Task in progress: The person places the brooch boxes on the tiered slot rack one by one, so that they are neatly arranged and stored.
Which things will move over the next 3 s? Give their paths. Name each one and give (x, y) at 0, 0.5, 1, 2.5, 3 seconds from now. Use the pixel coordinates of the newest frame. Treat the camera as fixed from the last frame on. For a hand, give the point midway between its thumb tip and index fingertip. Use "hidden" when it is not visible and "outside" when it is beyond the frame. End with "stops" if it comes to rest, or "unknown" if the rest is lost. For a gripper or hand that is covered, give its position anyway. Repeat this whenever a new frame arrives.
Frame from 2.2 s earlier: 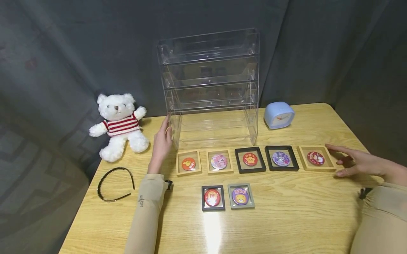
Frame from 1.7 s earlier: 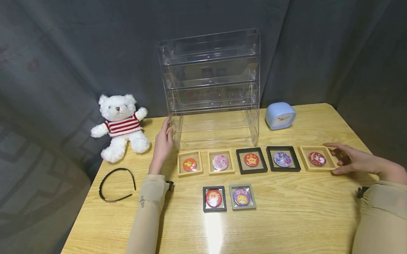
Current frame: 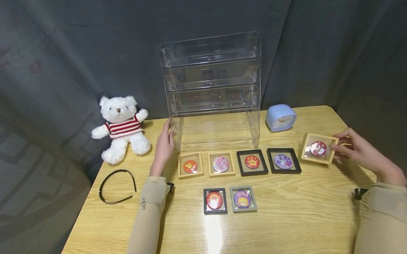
yellow frame box with dark red brooch: (319, 149) (316, 132) (302, 123) (277, 92) (269, 82)
right hand: (341, 145) (339, 129) (327, 119) (299, 85) (290, 72)

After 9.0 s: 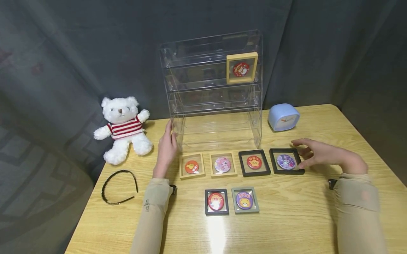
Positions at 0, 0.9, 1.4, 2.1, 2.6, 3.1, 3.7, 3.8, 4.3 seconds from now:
black frame box with purple brooch: (287, 162) (287, 161) (286, 158) (287, 151) (286, 149) (286, 146) (286, 143) stops
right hand: (301, 155) (299, 161) (297, 158) (298, 145) (299, 142) (301, 139) (303, 138) stops

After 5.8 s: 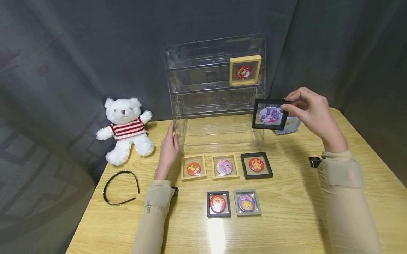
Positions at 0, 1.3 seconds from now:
black frame box with purple brooch: (270, 115) (252, 89)
right hand: (289, 105) (271, 76)

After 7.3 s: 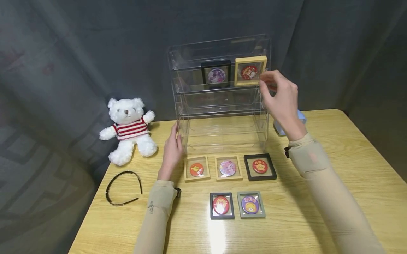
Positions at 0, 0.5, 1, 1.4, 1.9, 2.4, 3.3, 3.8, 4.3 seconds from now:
black frame box with red star brooch: (260, 167) (260, 167) (260, 167) (260, 167) (260, 167) (260, 167) (260, 165) (262, 162) (261, 156)
right hand: (264, 78) (284, 109) (282, 135) (275, 148) (270, 161) (271, 167) (270, 164) (274, 155) (274, 149)

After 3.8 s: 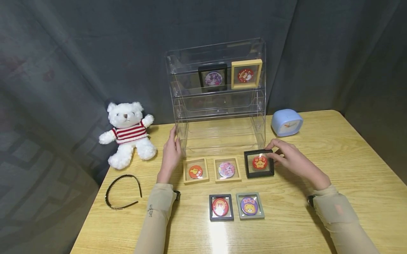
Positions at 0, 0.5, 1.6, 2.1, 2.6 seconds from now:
black frame box with red star brooch: (259, 163) (258, 157) (240, 124) (234, 110) (222, 96)
right hand: (271, 155) (271, 150) (256, 117) (249, 100) (236, 84)

